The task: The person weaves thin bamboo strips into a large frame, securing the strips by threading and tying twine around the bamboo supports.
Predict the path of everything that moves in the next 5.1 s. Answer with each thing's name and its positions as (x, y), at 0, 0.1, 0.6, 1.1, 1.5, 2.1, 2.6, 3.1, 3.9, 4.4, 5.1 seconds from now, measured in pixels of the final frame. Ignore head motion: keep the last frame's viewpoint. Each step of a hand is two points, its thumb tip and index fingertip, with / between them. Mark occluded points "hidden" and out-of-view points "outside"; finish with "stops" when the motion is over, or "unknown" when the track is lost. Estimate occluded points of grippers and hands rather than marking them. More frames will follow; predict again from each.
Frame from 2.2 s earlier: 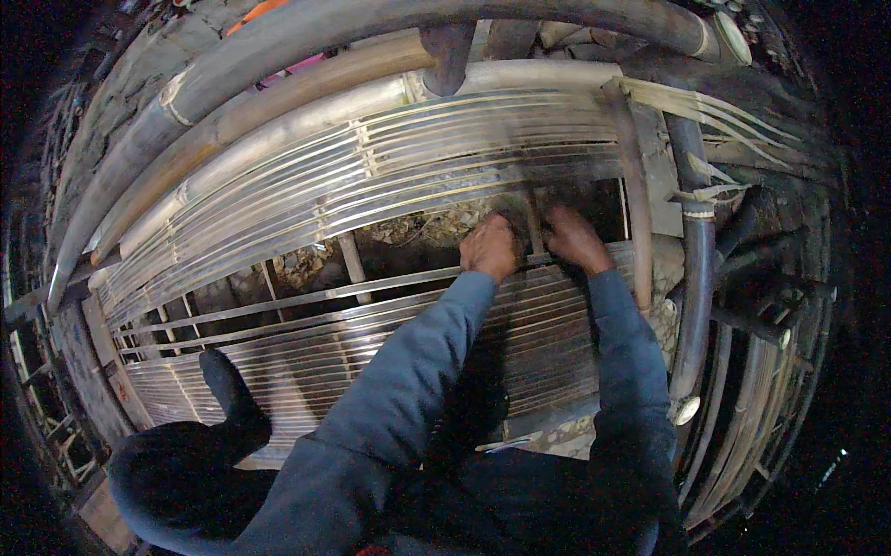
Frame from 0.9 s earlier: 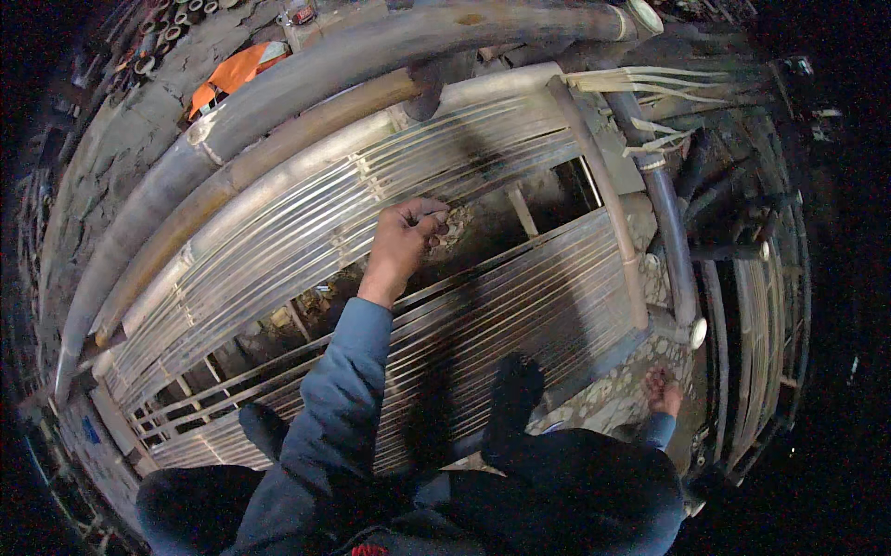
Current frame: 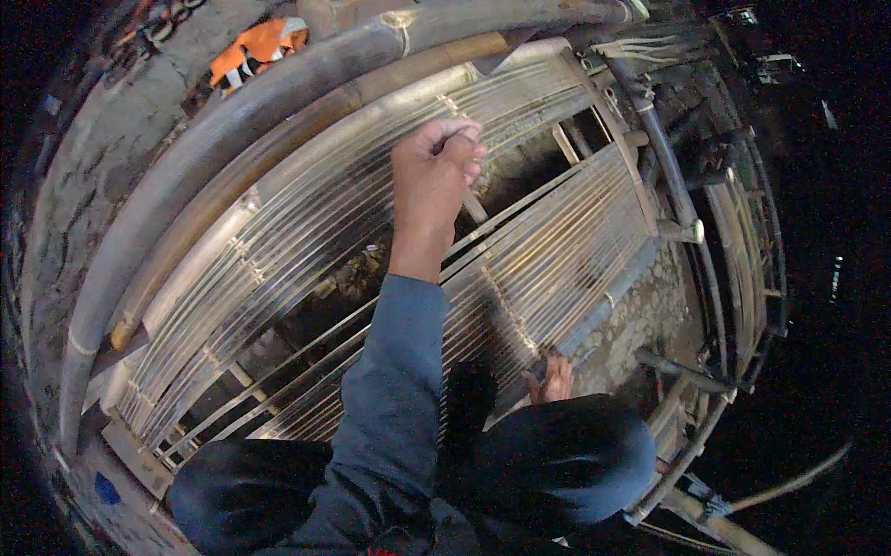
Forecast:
thin twine: (483, 208) (477, 212) (566, 307) (524, 297) (476, 275) (494, 276) (509, 277) (501, 281) (463, 275) (439, 268) (431, 270)
long thin bamboo strip: (397, 289) (397, 289) (397, 289) (371, 276) (367, 259) (375, 274) stops
long thin bamboo strip: (401, 299) (401, 299) (401, 299) (401, 299) (401, 299) (374, 277) (384, 283) (383, 293) (388, 305) (379, 287) (379, 287)
left hand: (469, 138)/(475, 131) (469, 147)/(474, 139) (531, 313)/(523, 306) (379, 301)/(360, 286) (363, 293)/(353, 278) (403, 286)/(385, 271) (468, 283)/(466, 266) (386, 305)/(379, 304) (432, 315)/(426, 293) (418, 285)/(409, 284) (418, 280)/(401, 275)
right hand: (533, 370)/(545, 356) (534, 372)/(543, 364) (630, 302)/(624, 297) (546, 297)/(542, 295) (477, 276)/(475, 269) (450, 386)/(432, 378) (515, 284)/(515, 271) (506, 285)/(504, 287) (471, 275)/(470, 266) (453, 266)/(453, 265) (441, 259)/(447, 255)

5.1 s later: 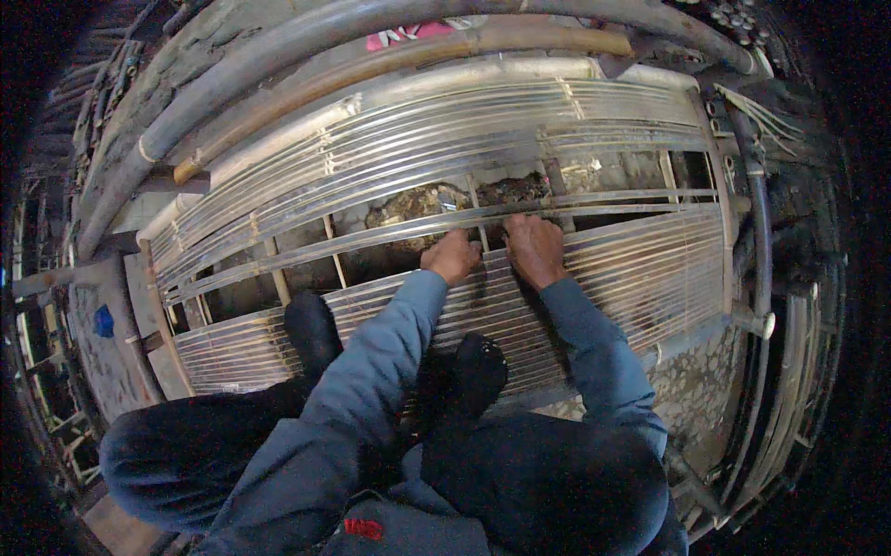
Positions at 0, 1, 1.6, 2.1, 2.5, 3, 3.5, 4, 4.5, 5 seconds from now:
thin twine: (498, 242) (488, 257) (512, 243) (594, 310) (608, 320) (569, 326) (559, 292) (574, 272) (539, 286) (597, 233)
left hand: (482, 247)/(468, 238) (464, 244)/(466, 245) (472, 238)/(475, 216) (642, 343)/(625, 346) (598, 301)/(588, 288) (588, 342)/(569, 345) (615, 374)/(602, 364) (586, 305)/(584, 291) (534, 280)/(530, 273) (466, 235)/(462, 223)
right hand: (512, 234)/(519, 233) (514, 252)/(508, 253) (568, 262)/(563, 259) (610, 297)/(606, 295) (642, 318)/(628, 324) (677, 317)/(686, 308) (547, 277)/(540, 281) (563, 276)/(554, 277) (549, 294)/(542, 296) (650, 230)/(638, 232)

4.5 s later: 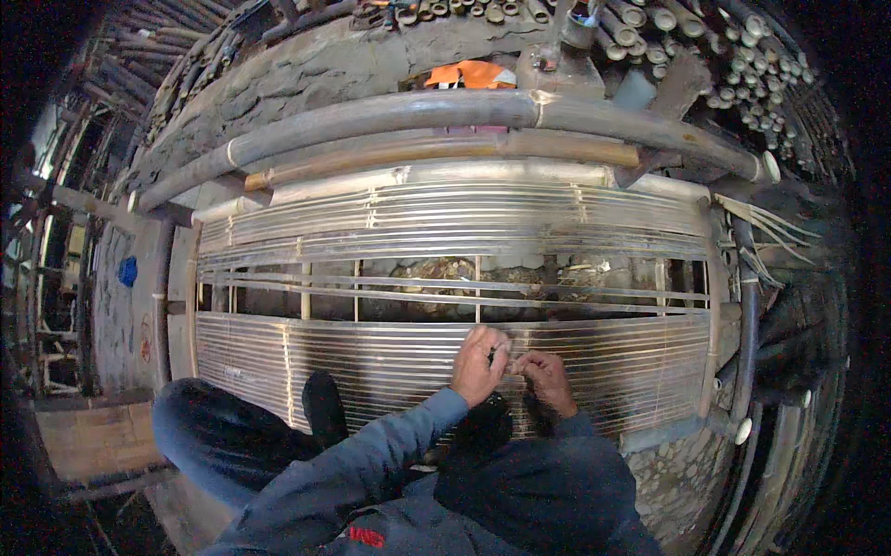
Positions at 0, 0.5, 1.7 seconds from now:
thin twine: (512, 360) (562, 320) (481, 305)
long thin bamboo strip: (437, 299) (439, 303) (436, 318)
left hand: (507, 353)/(505, 347) (460, 305)/(459, 295) (470, 302)/(472, 305)
right hand: (521, 369)/(515, 370) (610, 322)/(600, 323) (496, 303)/(484, 297)

